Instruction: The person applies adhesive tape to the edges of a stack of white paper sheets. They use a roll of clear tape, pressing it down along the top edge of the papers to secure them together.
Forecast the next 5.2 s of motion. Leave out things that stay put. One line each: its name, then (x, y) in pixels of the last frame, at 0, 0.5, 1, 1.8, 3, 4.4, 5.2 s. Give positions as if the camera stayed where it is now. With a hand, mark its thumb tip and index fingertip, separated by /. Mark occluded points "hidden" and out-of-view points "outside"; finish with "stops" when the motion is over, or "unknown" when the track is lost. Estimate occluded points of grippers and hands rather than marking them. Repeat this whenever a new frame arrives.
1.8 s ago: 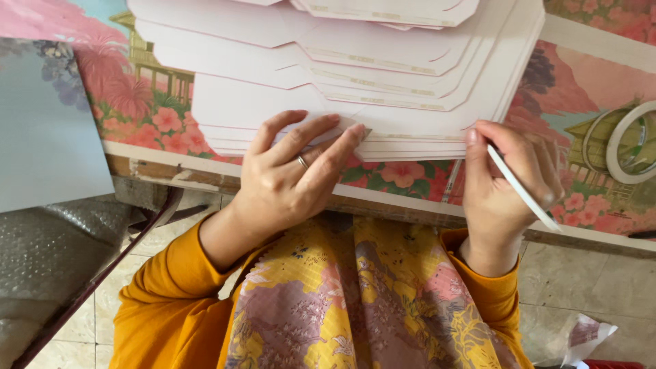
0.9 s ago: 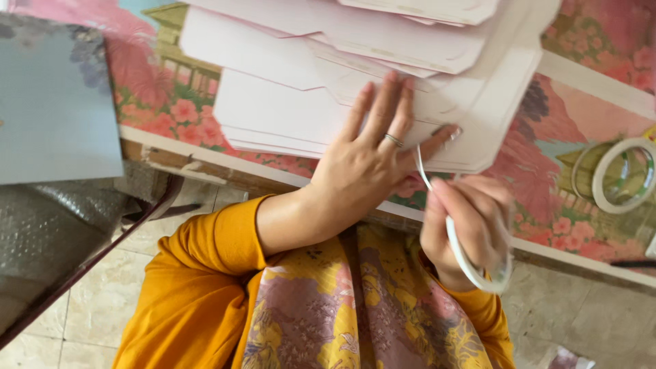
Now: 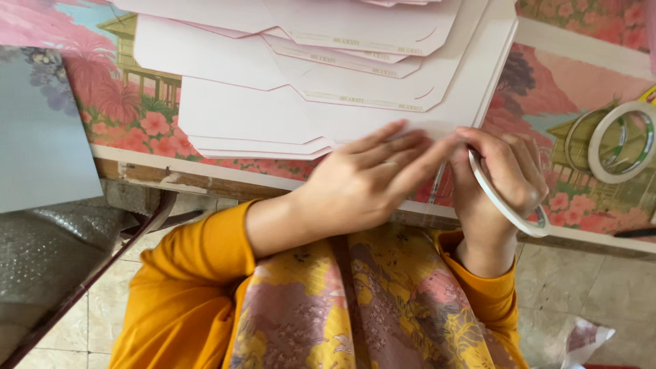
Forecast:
thin white tape roll: (508, 195) (509, 187) (476, 184) (479, 182) (432, 190) (536, 181) (472, 174)
white die-cut paper sheet: (333, 115) (294, 60) (312, 86) (312, 86) hidden hidden hidden
white die-cut paper sheet: hidden (329, 129) (329, 129) (329, 129) (297, 109) (305, 55) (295, 63)
white die-cut paper sheet: hidden hidden hidden hidden hidden (300, 109) (323, 110)
left hand: (408, 166)/(447, 141) (387, 131)/(408, 83) (331, 57)/outside (257, 81)/(317, 65) (294, 170)/(321, 144) (390, 140)/(399, 92) (308, 172)/(334, 151)
right hand: (459, 132)/(463, 135) (479, 153)/(472, 115) (431, 128)/(439, 116) (437, 136)/(444, 116) (380, 147)/(385, 128) (485, 143)/(474, 117) (404, 142)/(397, 126)

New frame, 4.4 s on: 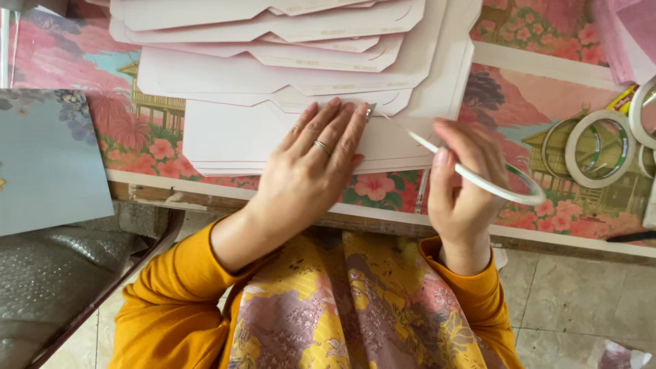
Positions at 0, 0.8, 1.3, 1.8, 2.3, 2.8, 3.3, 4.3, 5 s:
thin white tape roll: (497, 181) (437, 177) (475, 192) (513, 194) (486, 182) (478, 193) (456, 202) (529, 205) (471, 195)
white die-cut paper sheet: (282, 128) (303, 128) (314, 129) (316, 113) (289, 83) (285, 83) (279, 81) (279, 81) hidden
white die-cut paper sheet: hidden hidden hidden hidden (280, 137) (280, 137) (320, 136) (340, 130) (290, 86)
left hand: (365, 151)/(367, 109) (289, 182)/(311, 162) (307, 168)/(326, 150) (373, 154)/(405, 125) (383, 163)/(385, 118) (368, 172)/(355, 111) (304, 168)/(307, 135) (392, 153)/(426, 125) (331, 154)/(338, 120)
right hand: (448, 150)/(438, 128) (375, 153)/(370, 139) (430, 136)/(437, 137) (461, 138)/(469, 135) (436, 142)/(428, 115) (433, 147)/(433, 137) (400, 165)/(395, 149) (465, 145)/(478, 146) (412, 160)/(408, 143)

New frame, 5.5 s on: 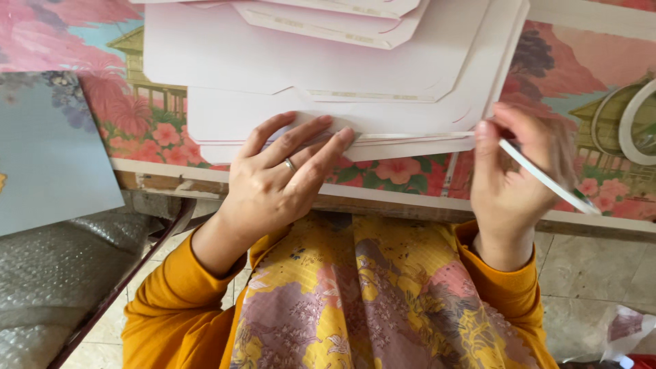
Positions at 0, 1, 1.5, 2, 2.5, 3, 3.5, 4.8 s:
thin white tape roll: (548, 177) (532, 184) (458, 164) (536, 163) (515, 171) (518, 182) (545, 176) (502, 172)
white die-cut paper sheet: (338, 115) (302, 63) (298, 65) (298, 65) hidden hidden hidden hidden
white die-cut paper sheet: hidden (305, 111) (321, 109) (330, 109) (293, 45) (293, 63) (293, 63) hidden
white die-cut paper sheet: hidden hidden hidden hidden hidden (320, 119) (328, 110) (293, 61)
left hand: (326, 157)/(348, 134) (434, 163)/(422, 94) (308, 162)/(330, 130) (408, 151)/(430, 111) (354, 95)/(401, 45) (358, 138)/(366, 99) (320, 151)/(337, 124) (344, 144)/(355, 99)
right hand: (484, 118)/(495, 109) (470, 136)/(470, 117) (391, 122)/(386, 109) (473, 107)/(480, 114) (469, 133)/(463, 95) (443, 143)/(443, 122) (480, 113)/(492, 104) (439, 134)/(428, 120)

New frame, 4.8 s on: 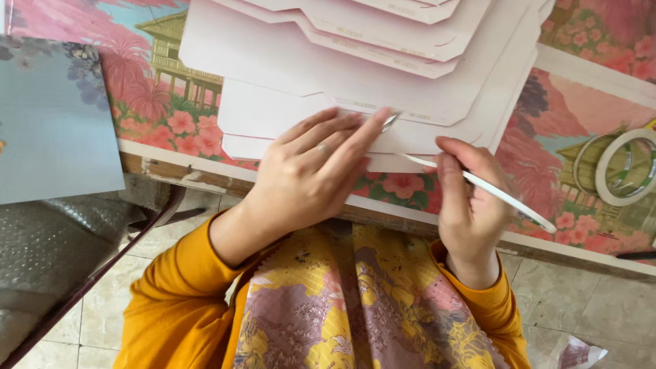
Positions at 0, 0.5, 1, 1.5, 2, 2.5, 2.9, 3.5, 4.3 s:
thin white tape roll: (506, 200) (529, 200) (572, 214) (547, 207) (484, 192) (542, 194) (586, 210) (507, 266) (524, 214)
white die-cut paper sheet: (354, 123) (359, 122) (372, 124) (331, 83) (340, 89) (340, 89) (340, 89) hidden hidden
white die-cut paper sheet: hidden hidden hidden (341, 127) (354, 128) (362, 130) (367, 123) (330, 93) (335, 91)
white die-cut paper sheet: hidden hidden hidden hidden hidden hidden (324, 159) (324, 159) (365, 135)
left hand: (368, 156)/(388, 117) (353, 157)/(378, 136) (463, 171)/(516, 164) (445, 182)/(445, 119) (345, 167)/(371, 143) (399, 168)/(420, 135) (466, 166)/(511, 135) (430, 184)/(454, 135) (374, 186)/(402, 167)
right hand: (453, 159)/(443, 145) (476, 142)/(481, 137) (515, 142)/(518, 144) (509, 159)/(498, 130) (428, 145)/(419, 132) (491, 138)/(496, 142) (536, 144)/(539, 140) (468, 197)/(468, 187) (484, 160)/(491, 157)

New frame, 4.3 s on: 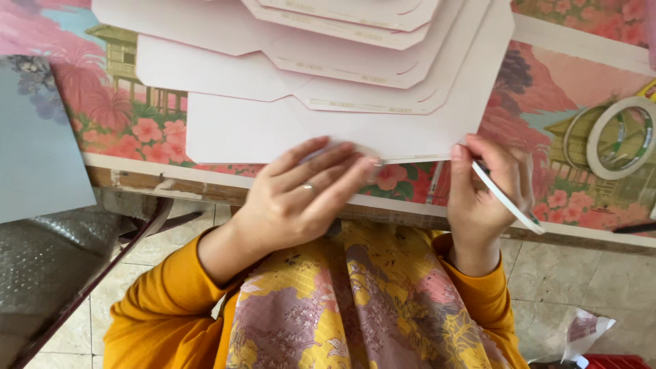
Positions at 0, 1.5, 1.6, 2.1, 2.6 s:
thin white tape roll: (507, 198) (457, 197) (491, 207) (528, 194) (504, 203)
white die-cut paper sheet: (333, 128) (283, 70) (283, 70) (283, 70) hidden
white die-cut paper sheet: hidden (312, 127) (316, 126) (330, 131) (282, 79)
left hand: (345, 182)/(372, 159) (314, 188)/(342, 166) (314, 182)/(339, 160) (442, 182)/(485, 168) (374, 151)/(391, 110)
right hand: (463, 144)/(471, 139) (400, 160)/(401, 139) (433, 157)/(440, 138) (468, 141)/(468, 148) (462, 170)/(453, 135)

